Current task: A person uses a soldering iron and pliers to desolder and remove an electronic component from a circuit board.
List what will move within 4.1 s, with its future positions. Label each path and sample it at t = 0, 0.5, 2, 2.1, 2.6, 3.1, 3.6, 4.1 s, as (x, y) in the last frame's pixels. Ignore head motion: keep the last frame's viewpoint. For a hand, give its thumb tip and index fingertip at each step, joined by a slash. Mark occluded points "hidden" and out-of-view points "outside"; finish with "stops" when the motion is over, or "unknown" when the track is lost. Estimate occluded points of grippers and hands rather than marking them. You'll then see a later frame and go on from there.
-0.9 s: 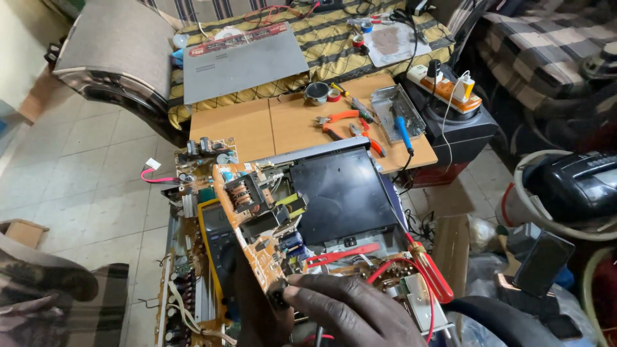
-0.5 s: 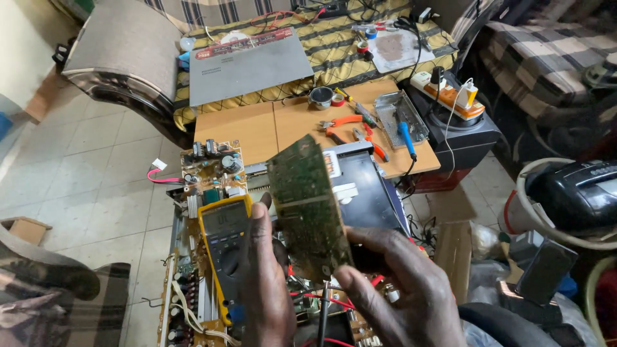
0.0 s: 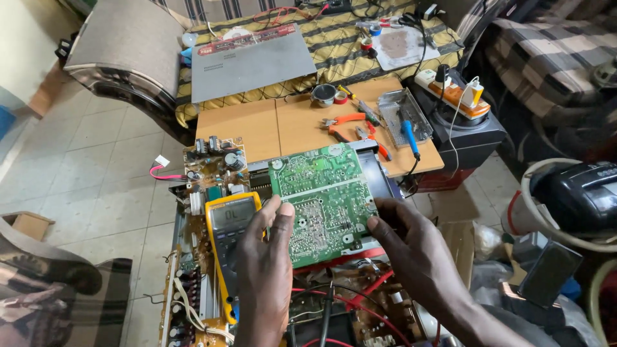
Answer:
thin solder wire: hidden hidden hidden (277, 250) (261, 262) (233, 248) (247, 288) (273, 294)
left hand: (283, 210)/(277, 197) (287, 227)/(285, 199) (278, 262)/(267, 249) (273, 258)/(268, 252) (252, 273)/(244, 277) (197, 257)/(204, 267) (201, 239)/(207, 256) (235, 246)/(237, 265)
right hand: (369, 220)/(367, 209) (371, 224)/(373, 211) (375, 218)/(377, 199) (376, 219)/(377, 200) (373, 222)/(375, 202) (374, 222)/(379, 196) (319, 293)/(308, 250) (336, 269)/(327, 269)

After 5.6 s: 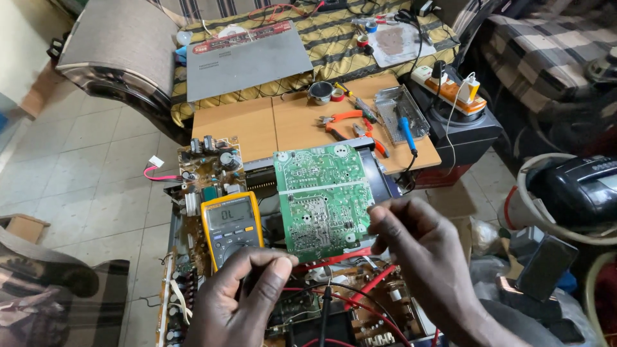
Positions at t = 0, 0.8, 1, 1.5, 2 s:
thin solder wire: (323, 253) (335, 270) (320, 264) (304, 265) (299, 236)
left hand: (283, 266)/(292, 268) (321, 288)/(334, 283) (272, 275)/(291, 274) (261, 277)/(280, 264) (277, 249)/(280, 237)
right hand: (372, 218)/(369, 225) (350, 247)/(353, 249) (368, 233)/(364, 231) (343, 329)/(355, 320) (339, 293)/(342, 291)

